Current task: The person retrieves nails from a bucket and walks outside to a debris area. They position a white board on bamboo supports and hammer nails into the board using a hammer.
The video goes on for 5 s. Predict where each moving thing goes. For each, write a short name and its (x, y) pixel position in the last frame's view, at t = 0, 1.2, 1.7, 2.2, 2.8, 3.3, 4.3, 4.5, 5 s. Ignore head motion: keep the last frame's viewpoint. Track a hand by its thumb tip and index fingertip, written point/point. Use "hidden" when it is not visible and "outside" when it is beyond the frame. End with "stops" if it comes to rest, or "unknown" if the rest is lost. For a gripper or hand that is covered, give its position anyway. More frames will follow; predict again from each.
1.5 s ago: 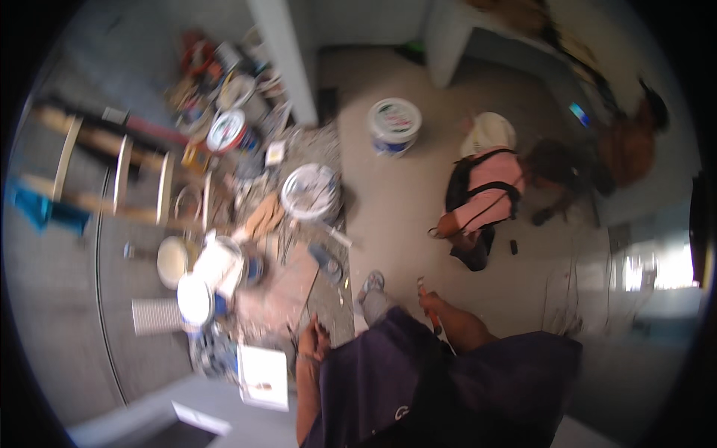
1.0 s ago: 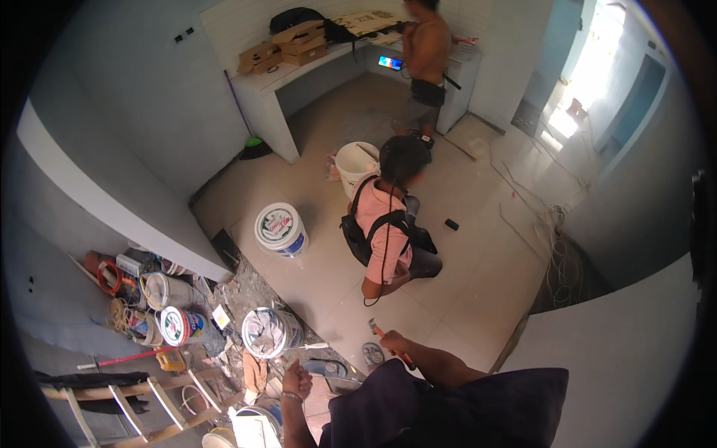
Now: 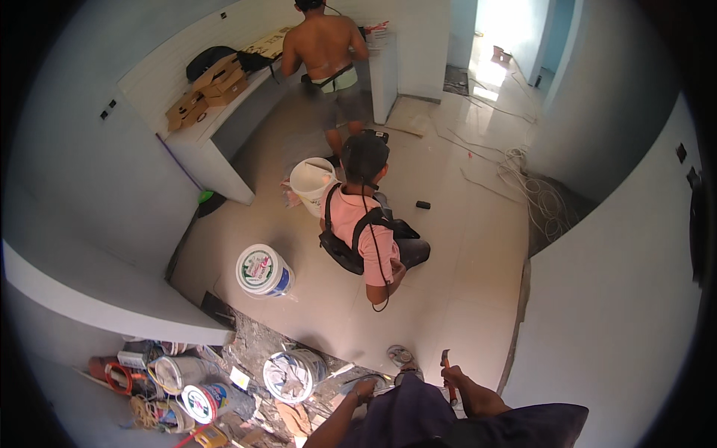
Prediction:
orange-handled claw hammer: (448, 374) (526, 388) (524, 366) (519, 327) (525, 331) (557, 271) (541, 178) (538, 157) (525, 113)
left hand: (378, 378)/(377, 387) (446, 340)/(443, 348) (423, 327)/(423, 335) (390, 343)/(390, 348) (436, 268)/(435, 273) (471, 232)/(471, 234) (474, 152)/(473, 156) (473, 133)/(472, 135) (477, 109)/(474, 110)
right hand: (443, 372)/(443, 375) (521, 379)/(520, 382) (518, 363)/(518, 368) (513, 322)/(515, 327) (522, 333)/(520, 338) (552, 264)/(553, 269) (536, 176)/(538, 181) (534, 154)/(537, 159) (521, 111)/(523, 115)

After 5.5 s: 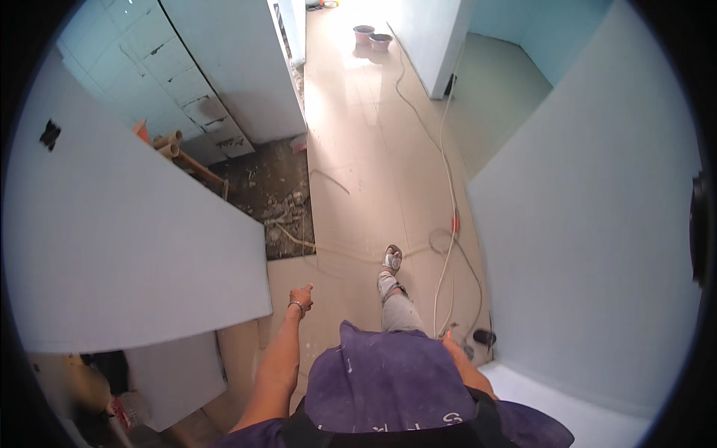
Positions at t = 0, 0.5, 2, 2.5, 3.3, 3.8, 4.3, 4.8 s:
orange-handled claw hammer: (449, 335) (441, 191) (367, 24) (365, 8) outside outside outside outside
left hand: (311, 288)/(310, 294) (324, 243)/(319, 249) (304, 56)/(302, 58) (304, 16)/(303, 15) outside outside outside outside
right hand: (439, 339)/(438, 343) (433, 187)/(435, 192) (363, 24)/(364, 26) (352, 20)/(354, 22) outside outside outside outside

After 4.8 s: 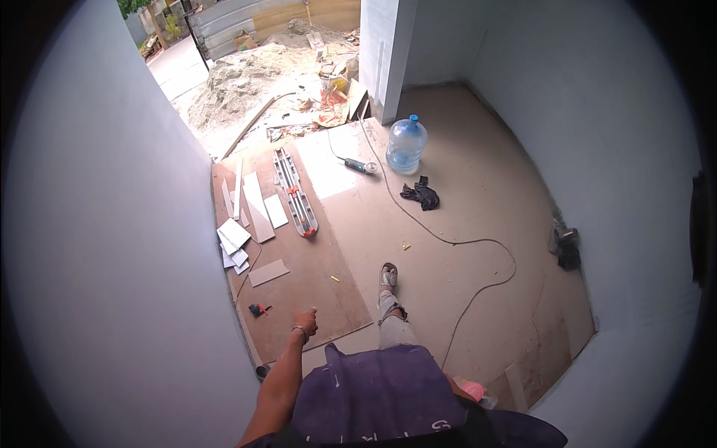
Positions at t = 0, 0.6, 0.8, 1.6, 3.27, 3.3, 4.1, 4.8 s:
orange-handled claw hammer: (434, 317) (429, 169) (403, 144) (337, 88) (197, 91) (195, 90) (190, 89) (176, 74)
left hand: (313, 309)/(312, 318) (315, 263)/(313, 266) (303, 224)/(301, 229) (280, 146)/(280, 155) (178, 129)/(179, 128) (175, 129)/(177, 128) (144, 114)/(143, 115) (151, 101)/(151, 101)
right hand: (422, 362)/(423, 365) (421, 173)/(424, 176) (395, 146)/(397, 148) (332, 91)/(334, 92) (197, 93)/(198, 92) (194, 92)/(195, 92) (188, 92)/(189, 92) (174, 76)/(175, 77)

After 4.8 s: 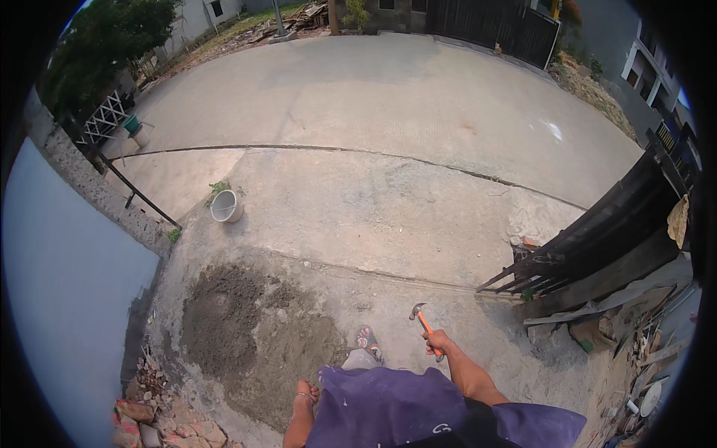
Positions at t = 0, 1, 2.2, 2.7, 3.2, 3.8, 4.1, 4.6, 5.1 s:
orange-handled claw hammer: (427, 328) (370, 120) (346, 56) (352, 69) (338, 36) (315, 32) (306, 31) (293, 29) hidden
left hand: (304, 380)/(305, 383) (312, 165)/(313, 165) (322, 56)/(322, 57) (314, 47)/(314, 49) (301, 51)/(301, 53) (289, 47)/(288, 48) (286, 44)/(287, 45) (274, 44)/(274, 43) (251, 44)/(252, 43)
right hand: (418, 336)/(422, 340) (366, 126)/(369, 130) (343, 58)/(345, 61) (344, 69)/(345, 71) (335, 37)/(336, 38) (321, 38)/(322, 39) (314, 37)/(316, 38) (292, 30)/(293, 31) (282, 40)/(283, 40)

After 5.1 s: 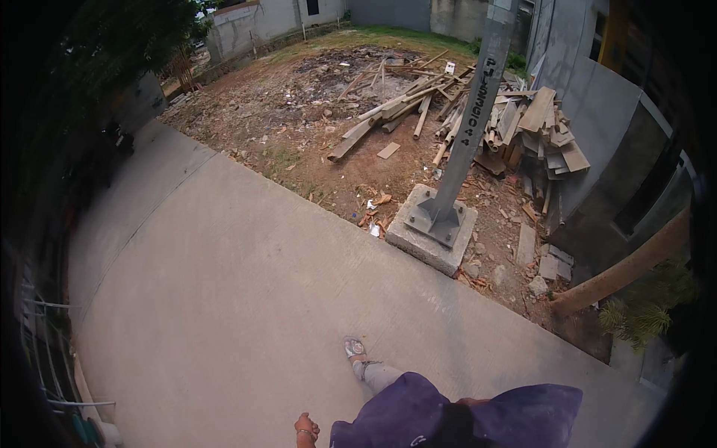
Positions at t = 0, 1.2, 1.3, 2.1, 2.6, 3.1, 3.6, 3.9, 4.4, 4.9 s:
orange-handled claw hammer: hidden hidden hidden (276, 132) (287, 121) (301, 88) (300, 64) (304, 58) (317, 54) (336, 53)
left hand: (307, 413)/(308, 419) (213, 215)/(214, 215) (219, 208)/(220, 207) (219, 145)/(222, 145) (241, 126)/(240, 125) (256, 108)/(255, 107) (283, 66)/(280, 68) (302, 60)/(300, 61) (317, 56)/(315, 56) (335, 52)/(331, 52)
right hand: (443, 413)/(447, 413) (296, 213)/(300, 213) (292, 198)/(295, 198) (274, 135)/(275, 134) (285, 122)/(287, 122) (298, 90)/(298, 91) (297, 64)/(298, 66) (301, 57)/(302, 59) (316, 53)/(317, 55) (333, 52)/(333, 54)

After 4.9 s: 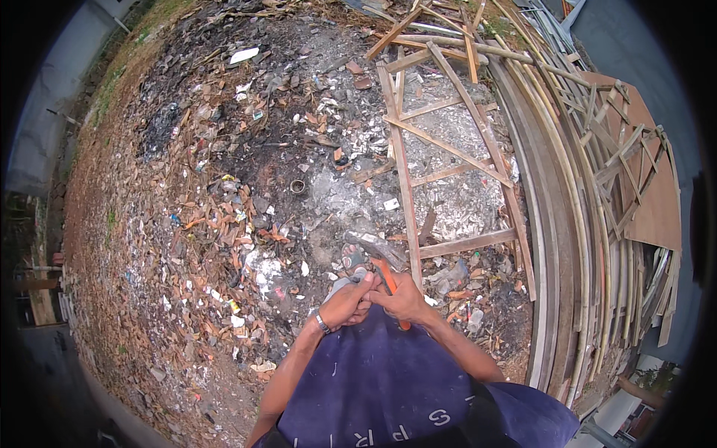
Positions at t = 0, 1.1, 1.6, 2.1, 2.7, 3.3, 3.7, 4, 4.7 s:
orange-handled claw hammer: (385, 273) (311, 9) outside outside outside outside outside outside outside
left hand: (367, 272)/(359, 303) (297, 20)/(309, 20) outside outside outside outside outside outside outside
right hand: (368, 295)/(370, 290) (299, 12)/(300, 18) outside outside outside outside outside outside outside

